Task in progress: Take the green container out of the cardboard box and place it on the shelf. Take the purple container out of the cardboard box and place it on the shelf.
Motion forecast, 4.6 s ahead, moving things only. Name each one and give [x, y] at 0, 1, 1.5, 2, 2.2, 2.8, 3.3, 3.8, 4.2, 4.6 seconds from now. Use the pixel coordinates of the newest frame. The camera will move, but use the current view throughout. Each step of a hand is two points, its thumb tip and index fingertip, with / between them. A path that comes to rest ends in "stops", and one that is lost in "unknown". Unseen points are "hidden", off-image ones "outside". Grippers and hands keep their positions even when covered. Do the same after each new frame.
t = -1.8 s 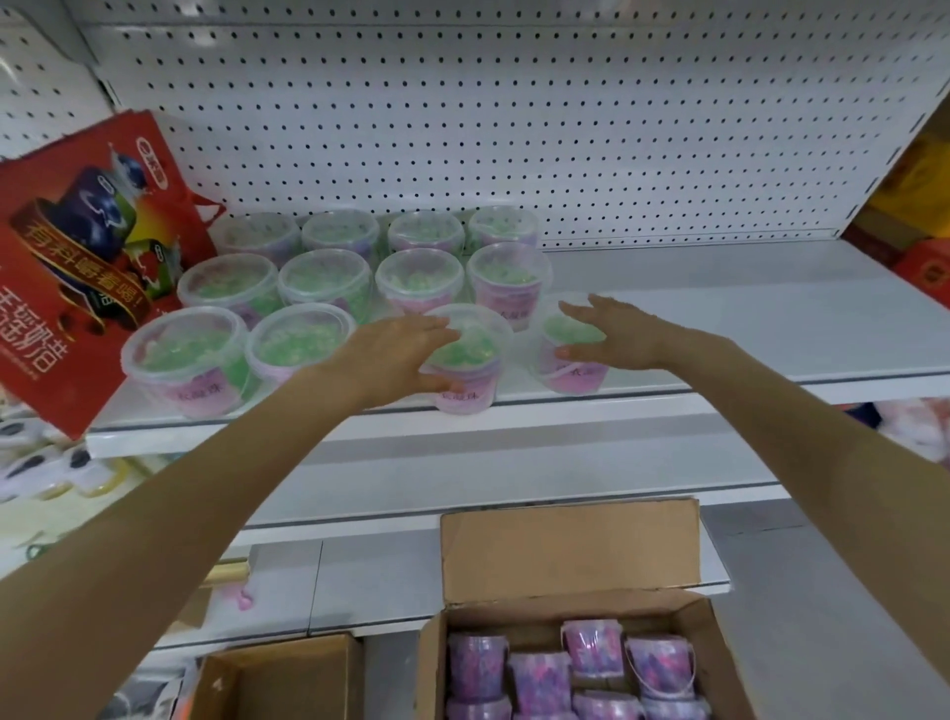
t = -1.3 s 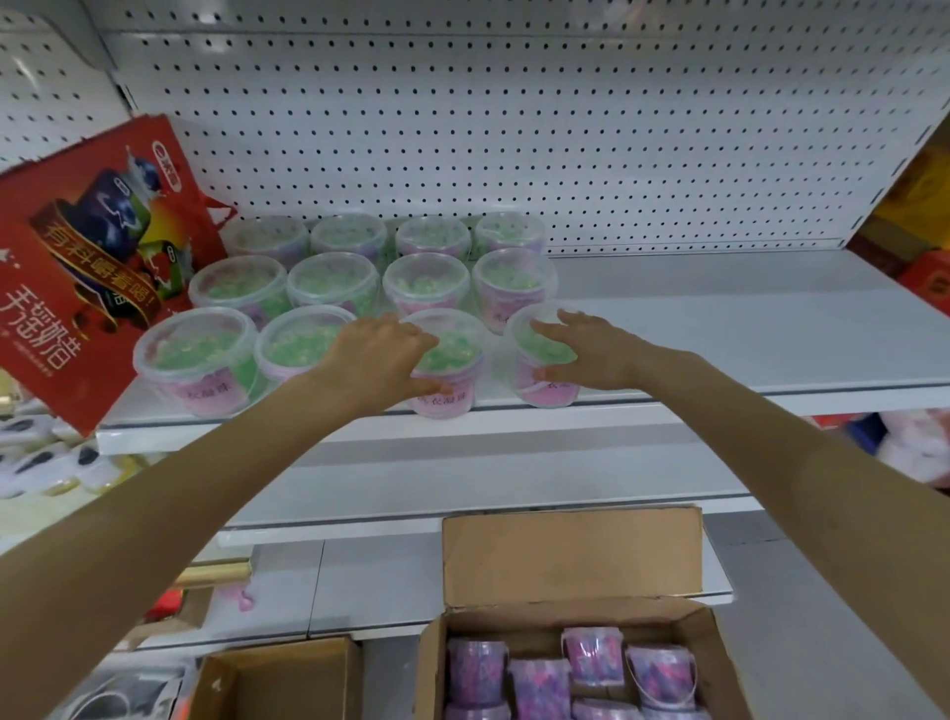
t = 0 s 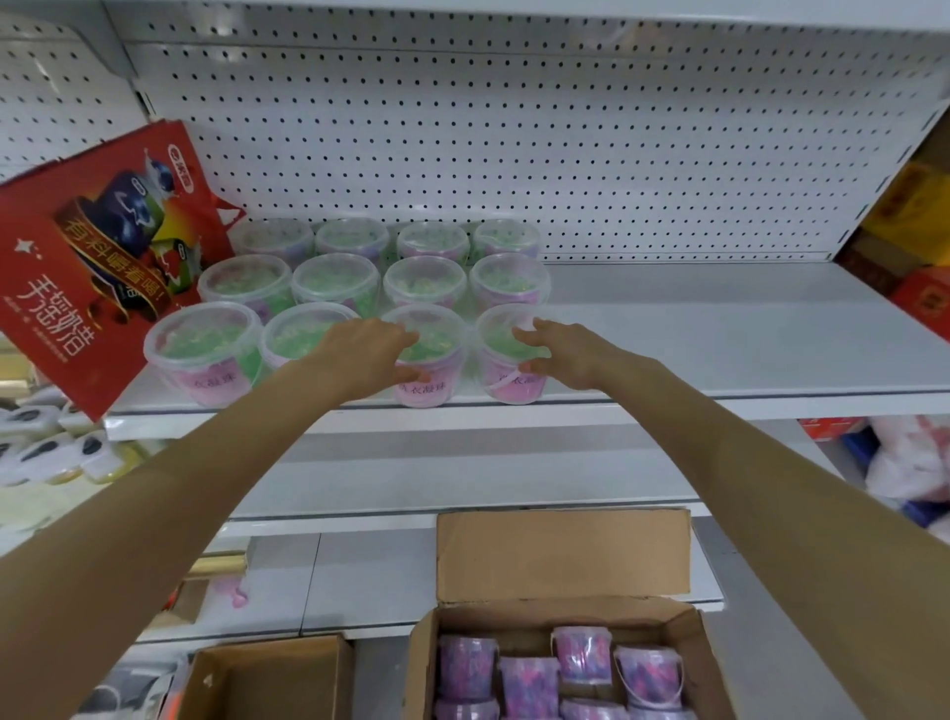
purple container with clear lid: [594, 711] [594, 711] [594, 711] [594, 711] [594, 711] outside outside [684, 520] [687, 376] [653, 342]
purple container with clear lid: [662, 714] [662, 714] [662, 714] [662, 714] [662, 714] outside outside [823, 516] [808, 392] [758, 338]
left hand: [425, 371]/[414, 335] [526, 479]/[514, 410] outside/[619, 682] outside outside/[598, 704] outside/[602, 713] [635, 706]/[617, 685] [735, 487]/[700, 479] [731, 330]/[697, 328] [690, 336]/[669, 336]
right hand: [519, 362]/[513, 322] [619, 477]/[613, 389] outside/[719, 647] outside/[681, 719] outside/[665, 708] outside/[660, 715] [704, 699]/[699, 684] [859, 492]/[863, 480] [836, 363]/[837, 353] [779, 325]/[778, 321]

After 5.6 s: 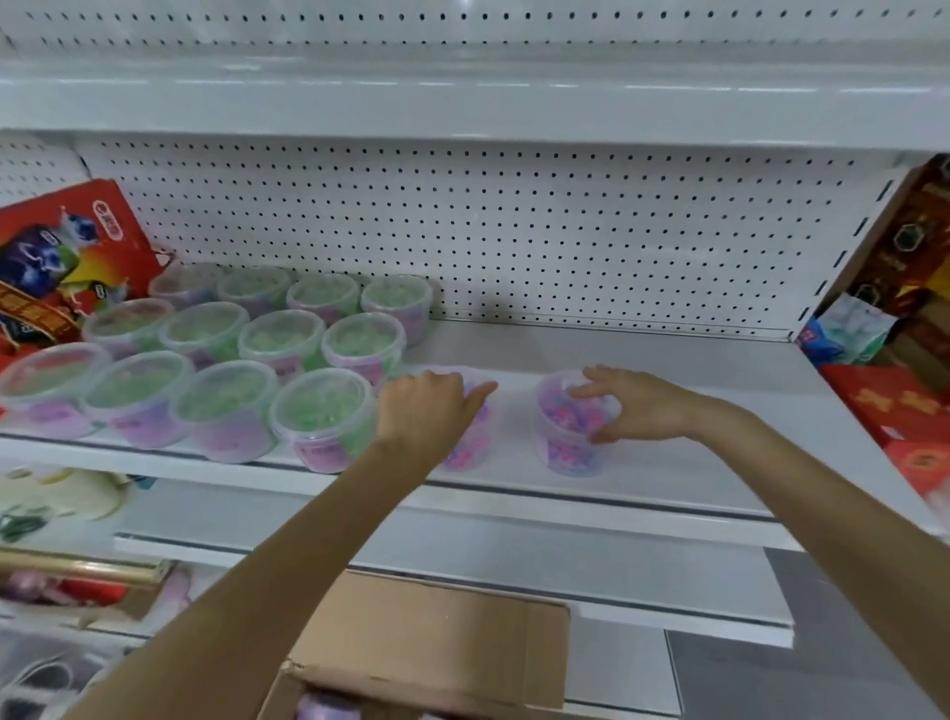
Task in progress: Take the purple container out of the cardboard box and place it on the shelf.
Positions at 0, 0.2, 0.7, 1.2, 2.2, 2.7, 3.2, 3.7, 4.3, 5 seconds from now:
purple container with clear lid: [460, 423] [457, 420] [454, 418] [452, 411] [474, 345] [469, 323] [469, 316] stops
purple container with clear lid: [574, 423] [569, 426] [559, 415] [559, 411] [552, 349] [542, 329] [532, 317] stops
left hand: [491, 384]/[451, 390] [464, 439]/[464, 385] [457, 442]/[457, 391] [446, 418]/[445, 380] [460, 352]/[470, 322] [463, 333]/[466, 308] [462, 322]/[464, 299] [462, 322]/[463, 301] [453, 344]/[460, 314] [422, 609]/[437, 551]
right hand: [583, 435]/[566, 388] [530, 421]/[557, 397] [531, 426]/[537, 375] [552, 426]/[543, 397] [555, 353]/[542, 329] [542, 335]/[544, 315] [531, 321]/[527, 299] [529, 320]/[528, 298] [528, 333]/[530, 303] [491, 662]/[492, 583]

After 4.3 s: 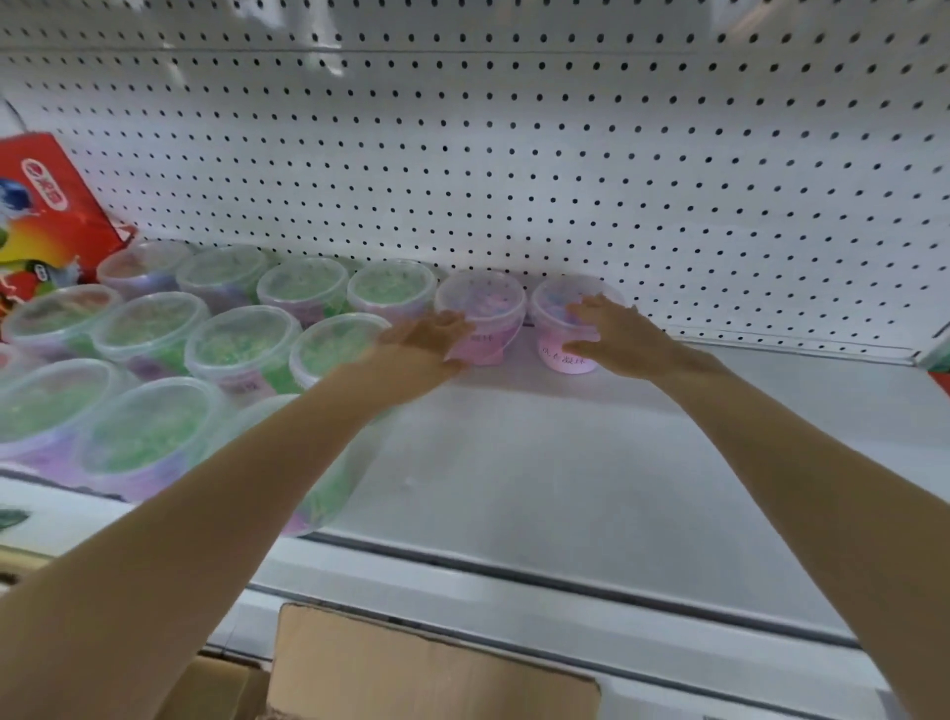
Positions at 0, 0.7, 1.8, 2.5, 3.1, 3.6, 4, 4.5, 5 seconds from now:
purple container with clear lid: hidden outside outside outside hidden hidden outside outside [444, 591]
purple container with clear lid: hidden outside outside outside hidden hidden outside outside [667, 690]
left hand: [466, 359]/[476, 317] outside/[432, 653] outside outside outside [415, 538]/[299, 572] [480, 550]/[486, 481] [477, 568]/[498, 483] [515, 509]/[487, 421]
right hand: [566, 345]/[570, 302] outside/[506, 717] outside outside outside [653, 620]/[631, 557] [643, 622]/[625, 562] [574, 603]/[605, 509] [607, 572]/[601, 485]

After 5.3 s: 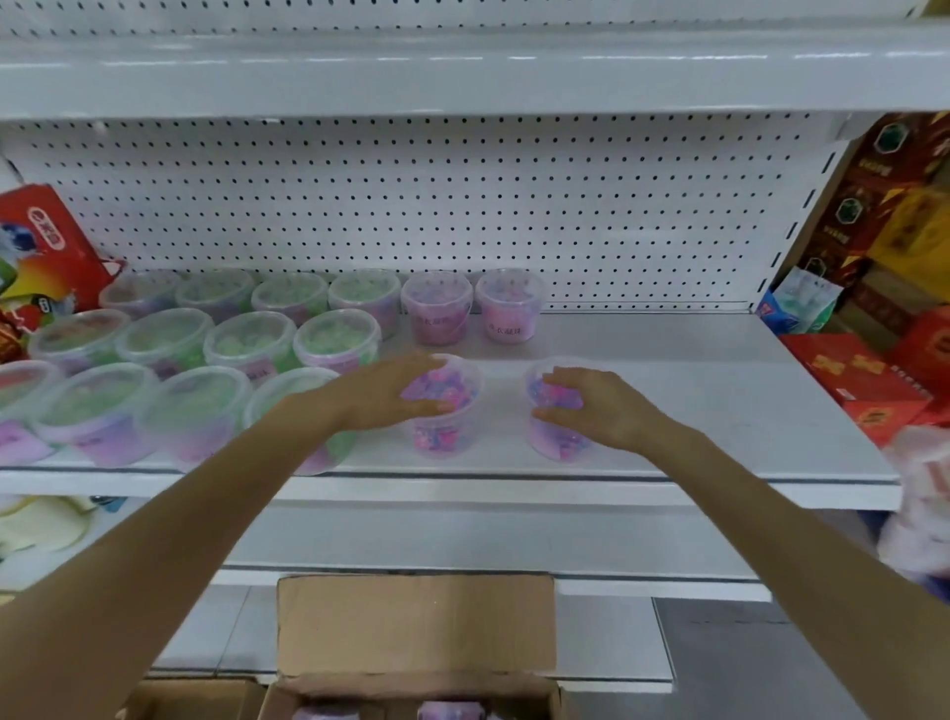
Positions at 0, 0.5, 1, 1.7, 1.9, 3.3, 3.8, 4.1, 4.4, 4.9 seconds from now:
purple container with clear lid: [441, 404] [448, 407] [435, 414] [432, 414] [433, 413] [431, 354] [426, 351] stops
purple container with clear lid: [560, 408] [554, 401] [558, 400] [558, 400] [557, 402] [507, 356] [501, 351] stops
left hand: [449, 407]/[449, 359] [484, 389]/[431, 393] [476, 395]/[431, 388] [444, 423]/[436, 390] [417, 433]/[425, 383] [417, 368]/[428, 357] [419, 362]/[423, 350] stops
right hand: [535, 412]/[544, 381] [537, 405]/[545, 375] [547, 416]/[543, 379] [536, 414]/[545, 380] [537, 416]/[549, 384] [509, 367]/[499, 353] [509, 364]/[504, 352] [498, 359]/[503, 348] stops

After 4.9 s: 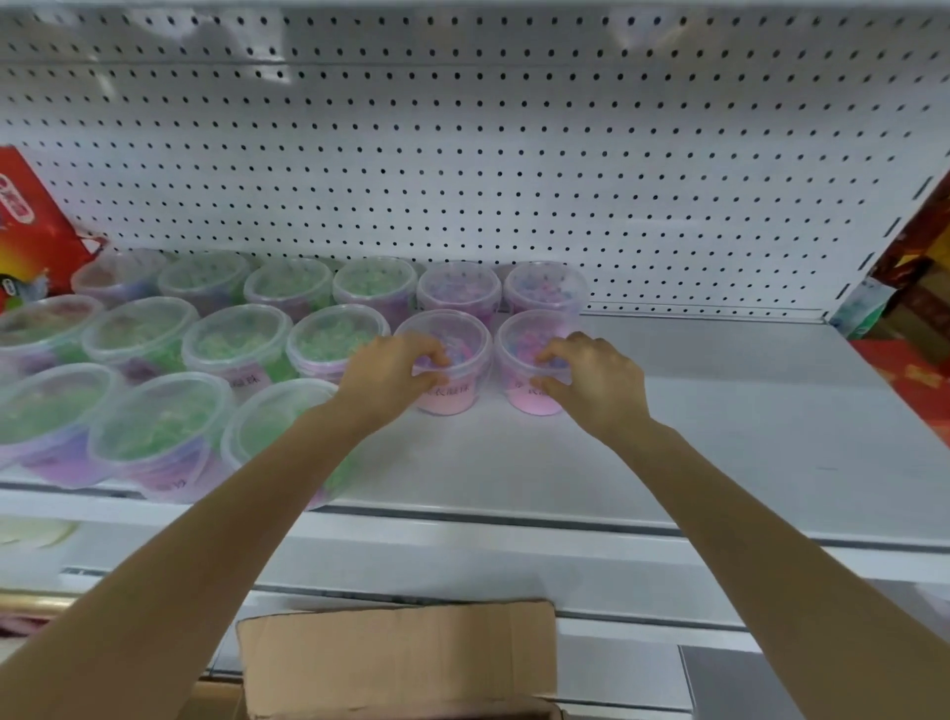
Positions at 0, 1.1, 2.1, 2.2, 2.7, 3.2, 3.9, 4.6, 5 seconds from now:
purple container with clear lid: outside outside outside outside outside outside outside [448, 557] [448, 448]
purple container with clear lid: outside outside outside outside outside outside outside [592, 586] [577, 465]
left hand: [439, 375]/[442, 361] [444, 384]/[454, 352] [400, 693]/[420, 595] outside/[411, 655] outside outside/[442, 715] outside [431, 567]/[399, 577] [454, 494]/[448, 469]
right hand: [534, 379]/[539, 358] [531, 394]/[530, 343] [473, 715]/[484, 589] outside/[470, 654] outside outside outside [597, 614]/[600, 580] [588, 486]/[580, 475]

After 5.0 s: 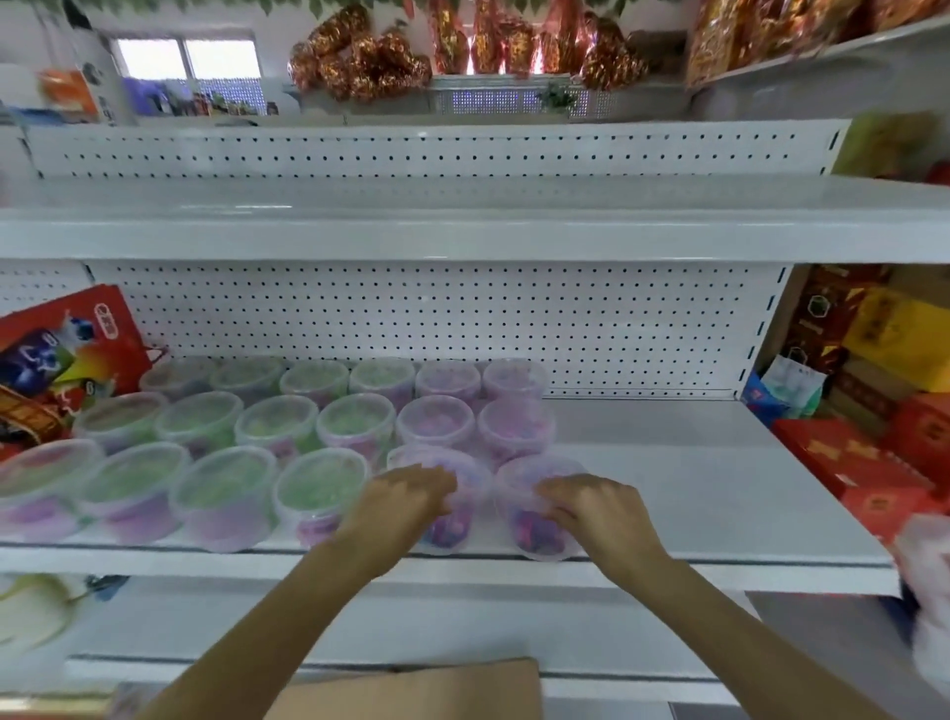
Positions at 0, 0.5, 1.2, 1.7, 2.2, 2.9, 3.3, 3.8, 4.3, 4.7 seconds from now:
purple container with clear lid: [441, 500] [447, 510] [442, 511] [423, 511] [420, 512] [419, 510] [419, 511] [413, 511] [425, 507] [417, 507]
purple container with clear lid: [540, 506] [539, 509] [548, 514] [534, 505] [534, 503] [524, 502] [520, 507] stops
left hand: [447, 519]/[443, 500] [456, 544]/[444, 481] [443, 525]/[439, 476] [423, 537]/[428, 480] [429, 526]/[428, 480] [426, 526]/[426, 474] [429, 527]/[426, 475] [410, 514]/[416, 472] [434, 513]/[411, 486] [409, 517]/[415, 476]
right hand: [538, 502]/[536, 499] [521, 540]/[526, 485] [512, 523]/[532, 480] [502, 523]/[515, 478] [516, 515]/[523, 491] [530, 518]/[516, 483] [518, 528]/[504, 481] [511, 526]/[503, 474] [516, 524]/[502, 478] [522, 523]/[503, 478]

